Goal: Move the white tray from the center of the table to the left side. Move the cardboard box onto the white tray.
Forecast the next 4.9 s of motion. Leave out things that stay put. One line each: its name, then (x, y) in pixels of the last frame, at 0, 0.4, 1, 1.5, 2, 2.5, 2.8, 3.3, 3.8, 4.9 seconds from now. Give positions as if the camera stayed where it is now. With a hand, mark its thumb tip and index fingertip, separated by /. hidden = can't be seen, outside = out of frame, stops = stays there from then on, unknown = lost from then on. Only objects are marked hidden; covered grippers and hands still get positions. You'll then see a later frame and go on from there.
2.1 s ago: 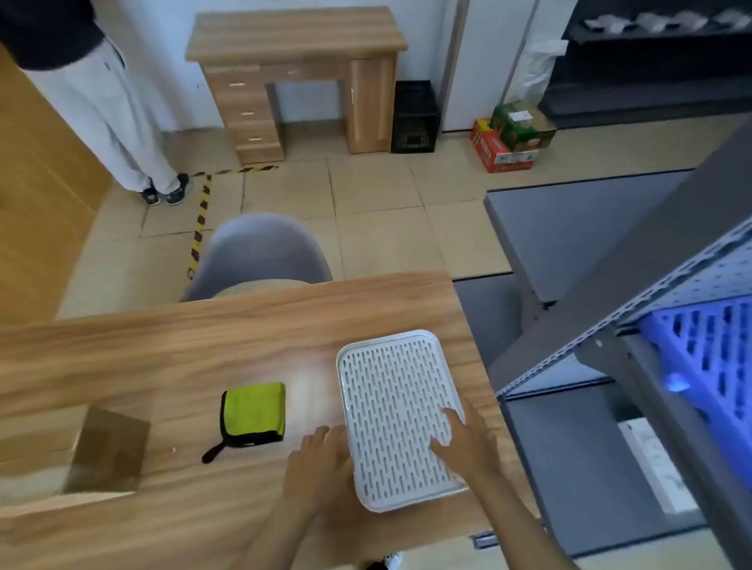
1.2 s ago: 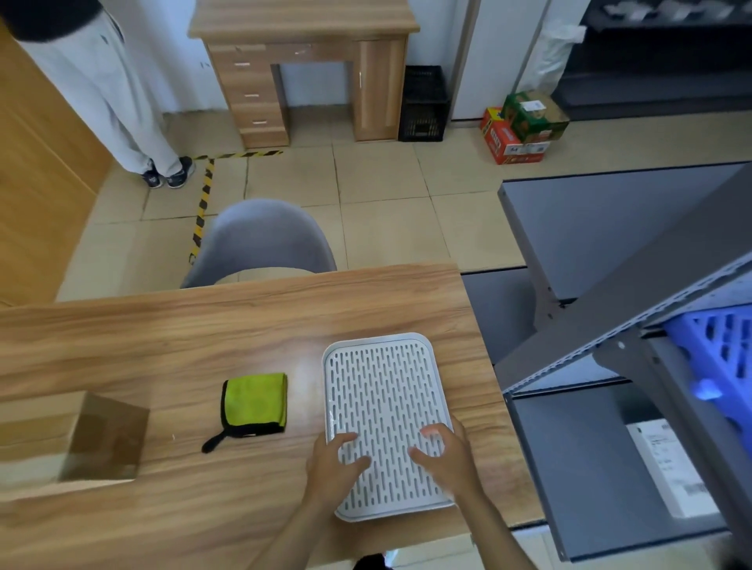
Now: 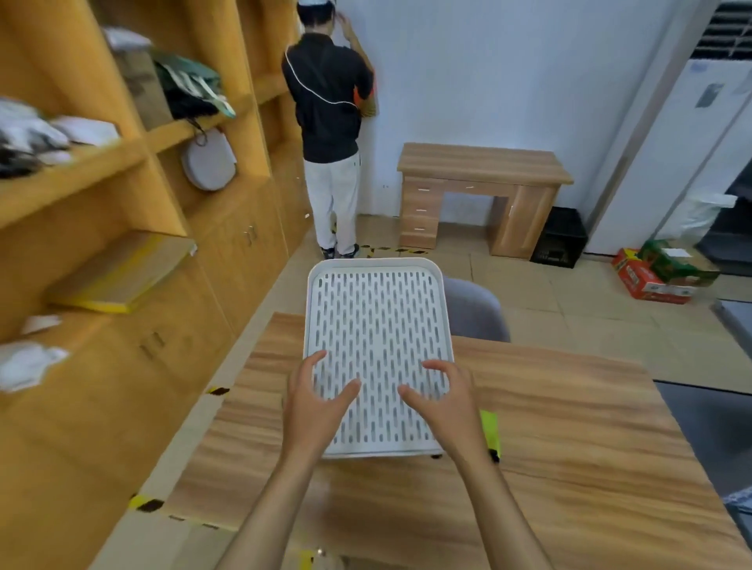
white perforated tray: (378, 354) (240, 367) (221, 398) (247, 434) (256, 430) (250, 426) stops
taped cardboard box: (352, 410) (352, 410) (352, 410) (352, 410) (352, 410) (352, 410) (352, 410) (343, 405) (340, 364) (264, 364)
left hand: (359, 378)/(327, 349) (212, 395)/(183, 379) (178, 400)/(174, 398) (209, 431)/(206, 427) (221, 439)/(218, 429) (224, 424)/(226, 407) (279, 392)/(282, 380) (316, 399)/(302, 377) (308, 357)/(291, 335) (226, 359)/(212, 334)
right hand: (401, 388)/(421, 367) (259, 390)/(291, 350) (209, 416)/(225, 416) (235, 451)/(242, 456) (246, 452)/(252, 457) (307, 476)/(306, 467) (366, 456)/(381, 441) (374, 435)/(384, 410) (370, 385)/(378, 366) (268, 382)/(290, 366)

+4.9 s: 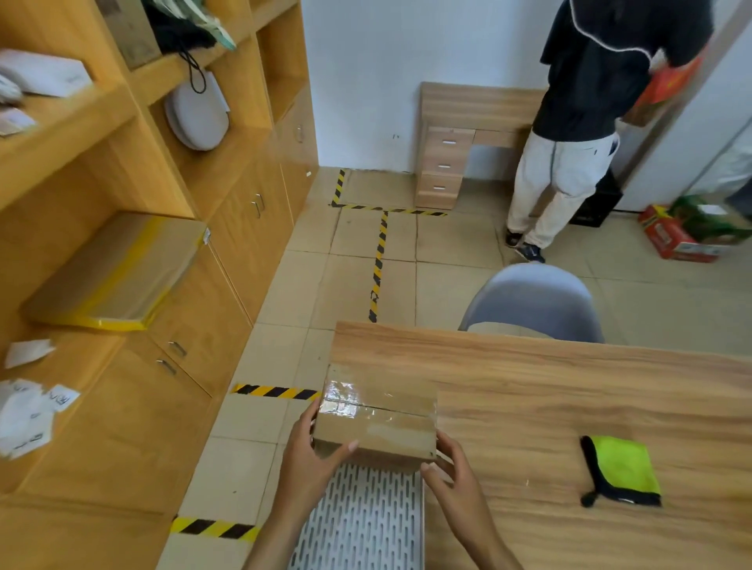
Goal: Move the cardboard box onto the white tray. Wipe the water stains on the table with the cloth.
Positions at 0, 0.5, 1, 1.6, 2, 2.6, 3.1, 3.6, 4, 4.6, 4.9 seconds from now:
green cloth with black trim: (622, 470) (622, 470) (622, 470) (622, 470) (622, 470) (615, 461) (574, 566) (548, 457) (543, 539) (525, 438) (526, 553)
left hand: (359, 441)/(318, 395) (350, 448)/(310, 405) (386, 455)/(380, 421) (514, 518)/(521, 494) (541, 507)/(527, 498) (516, 548)/(501, 512) (488, 569)/(494, 523) outside/(493, 521) (476, 569)/(496, 521) (475, 568)/(492, 522) (468, 563)/(481, 510)
right hand: (421, 466)/(433, 432) (414, 473)/(424, 434) (470, 498)/(469, 463) (616, 536)/(605, 505) (643, 503)/(630, 476) (628, 489)/(608, 465) outside/(569, 568) (544, 464)/(539, 443) (544, 558)/(527, 535) (524, 449)/(510, 430) outside/(509, 555)

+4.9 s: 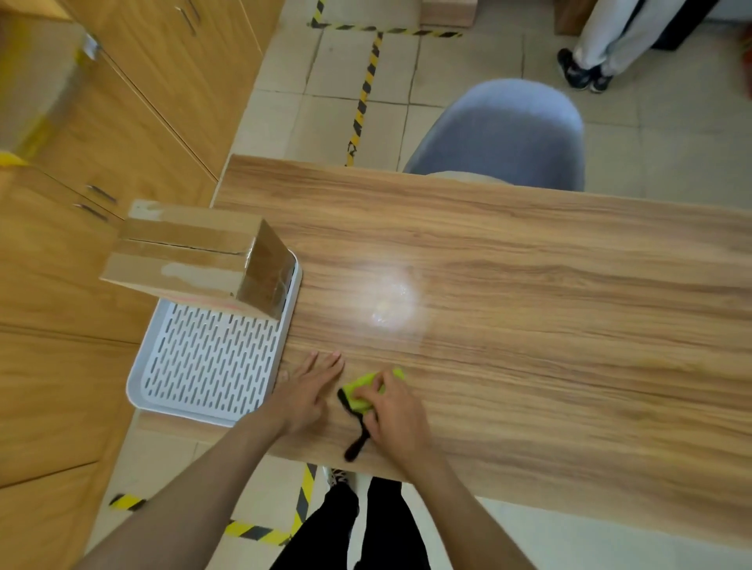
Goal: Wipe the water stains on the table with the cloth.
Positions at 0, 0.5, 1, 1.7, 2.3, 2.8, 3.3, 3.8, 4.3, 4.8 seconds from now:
green cloth with black trim: (369, 397) (413, 275) (412, 419) (382, 264) (480, 285) (381, 310) (412, 328) (462, 344) (336, 380) (495, 398)
left hand: (312, 400)/(343, 357) (310, 400)/(341, 358) (327, 404)/(344, 357) (335, 413)/(348, 355) (333, 416)/(347, 355) (322, 422)/(336, 366) (315, 433)/(334, 374) (306, 439)/(324, 380) (289, 463)/(303, 414) (300, 458)/(316, 410)
right hand: (372, 416)/(357, 398) (417, 287)/(406, 269) (406, 448)/(401, 420) (376, 277)/(373, 258) (471, 297)/(475, 275) (379, 327)/(372, 302) (396, 344)/(402, 318) (455, 359)/(457, 334) (326, 405)/(327, 375) (486, 412)/(491, 388)

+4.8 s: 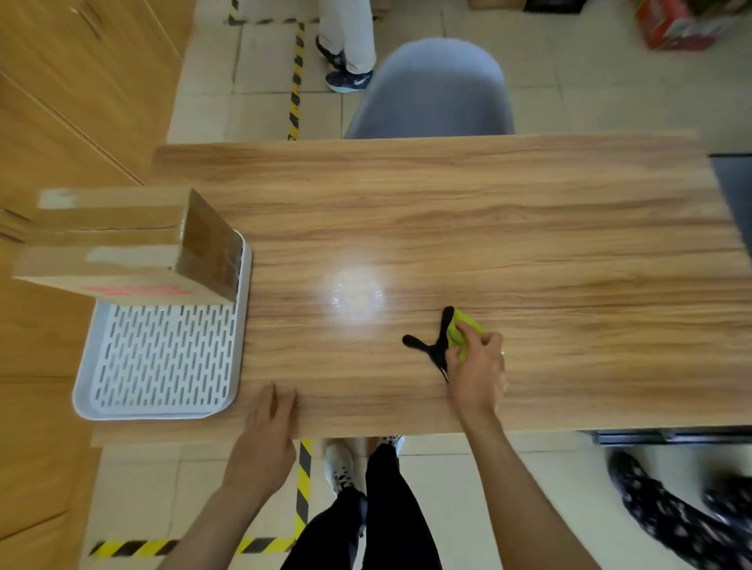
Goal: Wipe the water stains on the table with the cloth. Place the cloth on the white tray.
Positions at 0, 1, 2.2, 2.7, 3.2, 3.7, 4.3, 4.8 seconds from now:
green cloth with black trim: (463, 337) (524, 336) (469, 382) (460, 333) (344, 366) (228, 364) (168, 369) (163, 366)
left hand: (279, 434)/(288, 384) (379, 391)/(385, 375) (428, 387)/(445, 372) (466, 337)/(456, 327) (311, 343)/(316, 336) (183, 362)/(188, 344) (118, 396)/(130, 348) (119, 390)/(137, 349)
right hand: (457, 351)/(458, 328) (523, 352)/(517, 327) (482, 399)/(463, 383) (482, 359)/(465, 330) (364, 362)/(377, 308) (263, 374)/(253, 331) (195, 392)/(191, 342) (175, 393)/(183, 342)

